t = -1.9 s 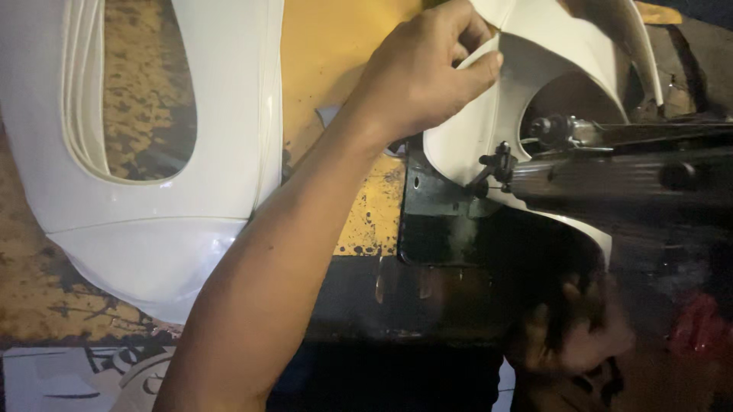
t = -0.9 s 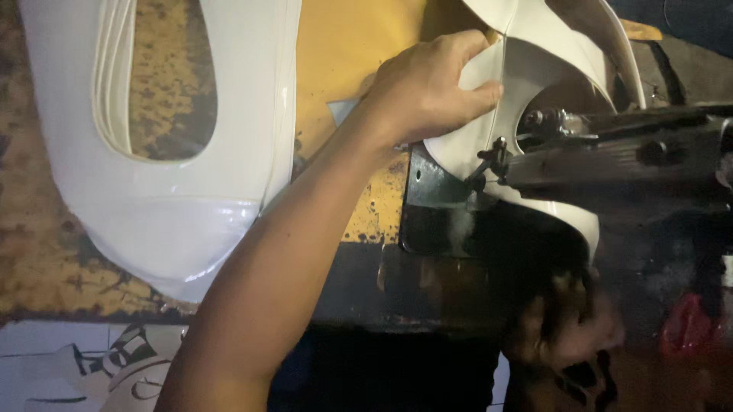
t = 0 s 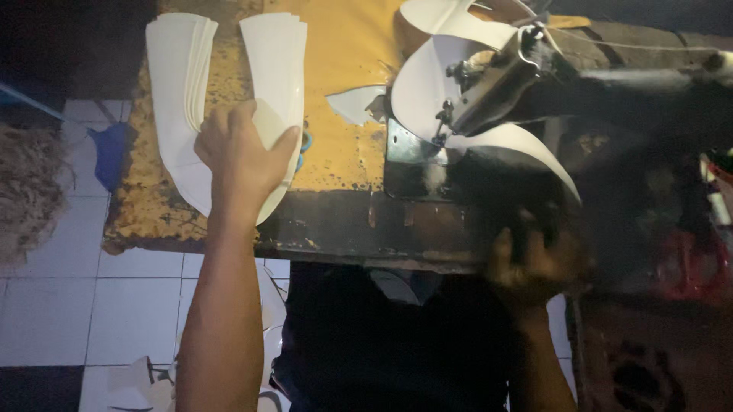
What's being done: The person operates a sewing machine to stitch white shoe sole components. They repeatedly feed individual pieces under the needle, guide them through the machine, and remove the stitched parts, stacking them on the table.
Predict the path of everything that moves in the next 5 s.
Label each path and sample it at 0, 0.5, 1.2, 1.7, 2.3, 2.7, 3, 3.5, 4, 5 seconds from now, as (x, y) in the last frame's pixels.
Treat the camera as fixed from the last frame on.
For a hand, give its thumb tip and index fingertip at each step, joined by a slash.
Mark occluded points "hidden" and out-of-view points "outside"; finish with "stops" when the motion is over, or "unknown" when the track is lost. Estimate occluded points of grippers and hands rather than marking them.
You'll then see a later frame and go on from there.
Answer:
white U-shaped shoe upper: (229, 160) (239, 128) (407, 265) (430, 227) (435, 214) (450, 202) (453, 195) (454, 188) (447, 192) (445, 177)
left hand: (294, 130)/(251, 103) (270, 136)/(222, 108) (411, 363)/(443, 348) (423, 316)/(465, 296) (419, 223)/(427, 187) (439, 219)/(443, 177) (441, 216)/(444, 172) (445, 210)/(444, 166) (423, 237)/(432, 194) (426, 212)/(431, 172)
right hand: (507, 231)/(522, 212) (543, 154)/(535, 164) (550, 244)/(540, 208) (544, 220)/(562, 197) (604, 212)/(629, 190) (450, 252)/(460, 216) (443, 249)/(451, 215) (446, 242)/(450, 212) (460, 249)/(466, 234) (455, 248)/(458, 225)

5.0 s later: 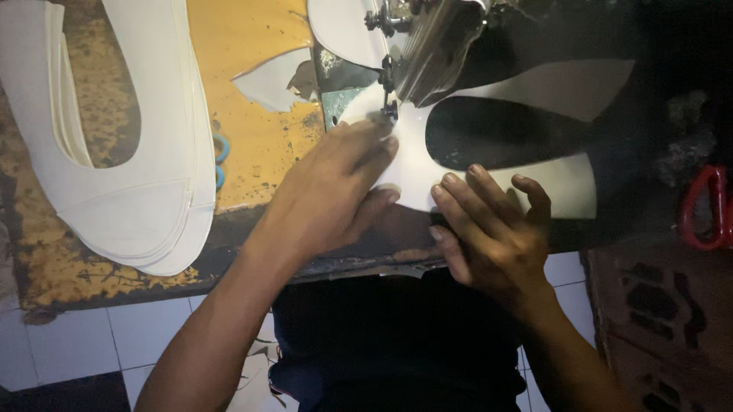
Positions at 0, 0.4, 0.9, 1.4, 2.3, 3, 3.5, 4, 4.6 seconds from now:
white U-shaped shoe upper: (408, 149) (412, 144) (413, 138) (408, 124) (369, 67) (364, 44) stops
white U-shaped shoe upper: (120, 197) (120, 197) (120, 197) (120, 197) (120, 197) (133, 159) (341, 234) (413, 213) (424, 170)
left hand: (393, 193)/(391, 141) (395, 178)/(386, 124) (393, 160)/(369, 120) (395, 142)/(364, 104) (377, 129)/(351, 75) (186, 151)/(110, 128) (388, 323)/(378, 291) (402, 226)/(405, 182) (408, 196)/(411, 142)
right hand: (438, 223)/(438, 196) (442, 224)/(441, 195) (442, 221)/(446, 192) (446, 215)/(451, 188) (452, 214)/(454, 185) (458, 209)/(461, 185) (463, 214)/(463, 194) (628, 195)/(635, 172) (431, 198)/(433, 164)

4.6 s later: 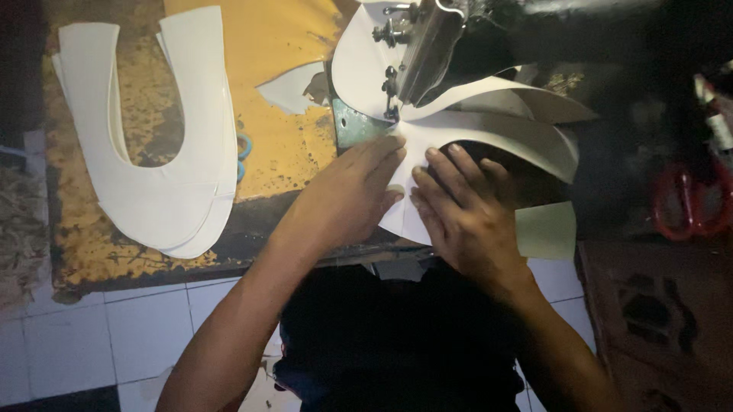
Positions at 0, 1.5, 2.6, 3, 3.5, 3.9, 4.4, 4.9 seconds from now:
white U-shaped shoe upper: (409, 169) (392, 158) (389, 139) (387, 130) (368, 105) (361, 91) (369, 80) (369, 80)
white U-shaped shoe upper: (158, 192) (158, 192) (158, 192) (158, 192) (158, 192) (158, 192) (158, 192) (140, 161)
left hand: (398, 197)/(399, 151) (385, 204)/(387, 164) (384, 165)/(368, 136) (386, 153)/(361, 127) (382, 136)/(361, 119) (383, 135)/(366, 105) (259, 163)/(196, 120) (182, 188)/(100, 170)
right hand: (419, 201)/(419, 170) (428, 227)/(425, 212) (431, 226)/(427, 208) (430, 225)/(427, 206) (432, 224)/(428, 207) (433, 224)/(427, 207) (433, 220)/(428, 203) (436, 219)/(432, 201)

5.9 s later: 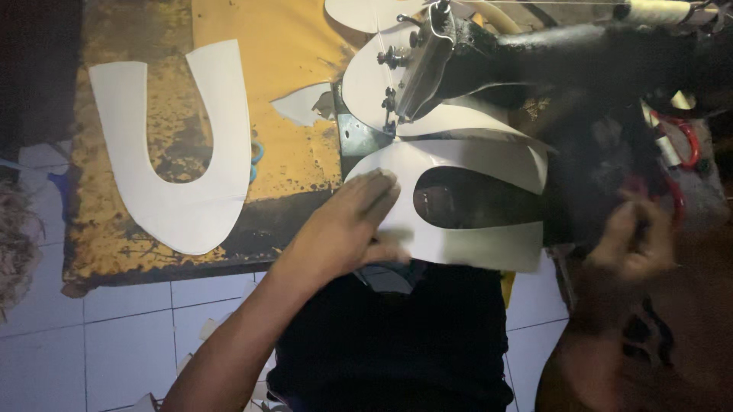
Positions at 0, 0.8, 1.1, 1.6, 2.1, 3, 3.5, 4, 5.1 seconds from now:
white U-shaped shoe upper: (399, 200) (402, 175) (404, 164) (401, 158) (400, 147) (403, 137) (399, 125) (384, 100) (373, 72)
left hand: (398, 251)/(394, 188) (395, 195)/(392, 160) (393, 195)/(393, 155) (387, 204)/(387, 164) (390, 191)/(385, 151) (390, 164)/(369, 129) (387, 149)/(365, 115) (383, 139)/(367, 106) (244, 182)/(185, 153)
right hand: (612, 212)/(604, 208) (412, 207)/(410, 172) (419, 218)/(414, 185) (425, 218)/(424, 201) (416, 231)/(411, 203) (414, 228)/(418, 186) stops

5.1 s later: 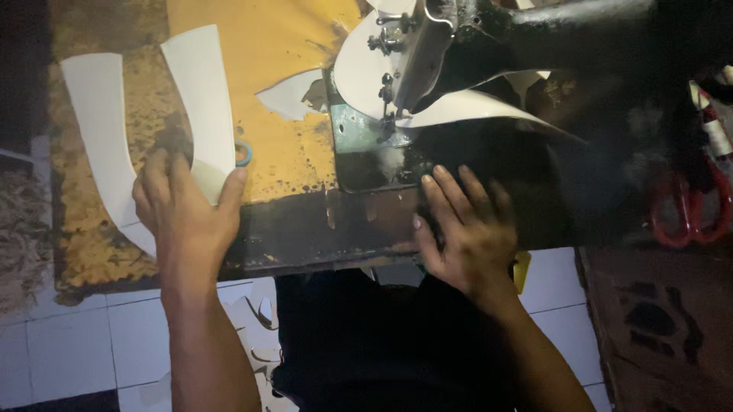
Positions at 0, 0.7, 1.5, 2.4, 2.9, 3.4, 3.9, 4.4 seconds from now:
white U-shaped shoe upper: (172, 217) (317, 192) (410, 194) (420, 171) (417, 157) (417, 149) (418, 143) (417, 136)
left hand: (242, 177)/(180, 148) (393, 298)/(377, 238) (397, 206)/(400, 166) (408, 185)/(405, 147) (402, 210)/(399, 171) (404, 196)/(399, 157) (404, 182)/(398, 143) (399, 169)/(386, 129)
right hand: (422, 220)/(428, 180) (432, 224)/(438, 191) (463, 227)/(470, 189) (441, 206)/(441, 185) (451, 211)/(447, 200) stops

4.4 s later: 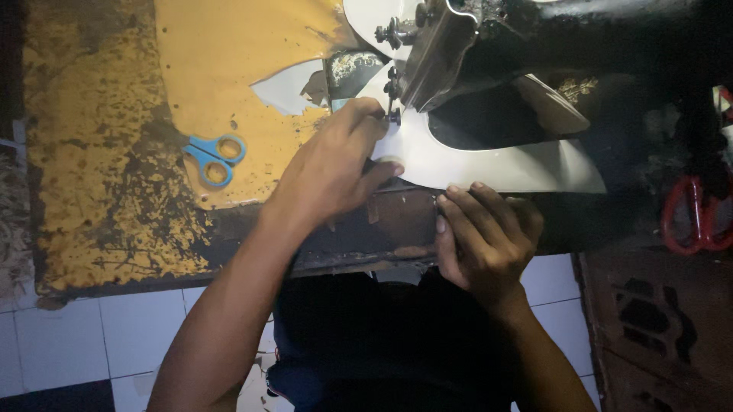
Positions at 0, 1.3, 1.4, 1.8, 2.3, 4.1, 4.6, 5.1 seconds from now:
white U-shaped shoe upper: (415, 140) (401, 103) (398, 98) (383, 76) (365, 59) hidden hidden hidden
bunch of cream shoe uppers: hidden hidden hidden hidden hidden (361, 196) (366, 205) (280, 235)
left hand: (395, 170)/(381, 128) (396, 129)/(374, 105) (395, 131)/(377, 103) (397, 139)/(381, 91) (400, 145)/(380, 95) (365, 220)/(354, 212) (349, 220)/(340, 215) (304, 262)/(294, 260)

